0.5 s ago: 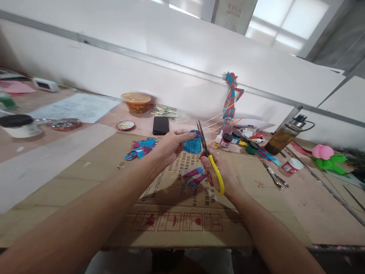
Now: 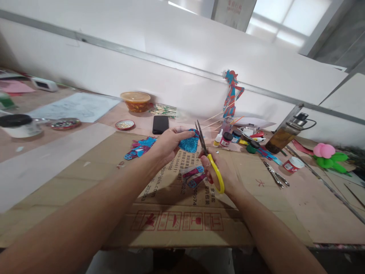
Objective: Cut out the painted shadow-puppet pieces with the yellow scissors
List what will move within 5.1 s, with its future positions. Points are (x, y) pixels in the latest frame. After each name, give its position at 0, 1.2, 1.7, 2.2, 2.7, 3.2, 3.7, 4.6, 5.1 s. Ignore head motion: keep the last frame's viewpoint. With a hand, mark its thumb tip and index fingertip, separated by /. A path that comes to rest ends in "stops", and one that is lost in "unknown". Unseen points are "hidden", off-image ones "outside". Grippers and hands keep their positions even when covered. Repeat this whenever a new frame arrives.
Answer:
yellow-handled scissors: (207, 157) (209, 156) (209, 156) (208, 157) (208, 157) (208, 157) (207, 157) (206, 159) (215, 151)
blue patterned shadow-puppet piece: (190, 142) (192, 144) (190, 143) (186, 142) (186, 144) (185, 144) (183, 144) (182, 145) (185, 139)
left hand: (201, 134)/(193, 135) (202, 136)/(196, 135) (202, 136)/(196, 135) (199, 135)/(193, 136) (198, 138)/(194, 136) (199, 138)/(193, 137) (197, 139)/(192, 136) (197, 142)/(190, 141) (193, 132)/(188, 131)
right hand: (195, 157)/(196, 158) (196, 154)/(194, 156) (196, 153)/(195, 157) (193, 156)/(194, 160) (196, 155)/(195, 162) (195, 156)/(193, 158) (195, 158)/(202, 165) (194, 160)/(200, 164) (205, 146)/(206, 157)

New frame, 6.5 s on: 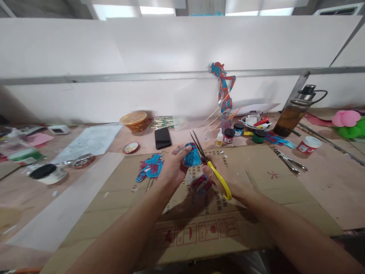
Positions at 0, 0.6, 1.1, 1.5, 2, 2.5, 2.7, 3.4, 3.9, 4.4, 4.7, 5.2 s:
yellow-handled scissors: (208, 164) (221, 155) (224, 149) (221, 152) (218, 157) (215, 158) (214, 159) stops
blue patterned shadow-puppet piece: (192, 155) (201, 168) (205, 167) (208, 156) (189, 135) (194, 141) (192, 141) (192, 143) stops
left hand: (196, 146)/(187, 148) (208, 158)/(198, 156) (213, 169)/(205, 154) (218, 163)/(210, 155) (199, 135)/(192, 137) (203, 138)/(195, 140) (200, 137)/(194, 141) (201, 138)/(194, 142) stops
right hand: (197, 167)/(195, 167) (206, 154)/(209, 156) (209, 156)/(209, 146) unknown

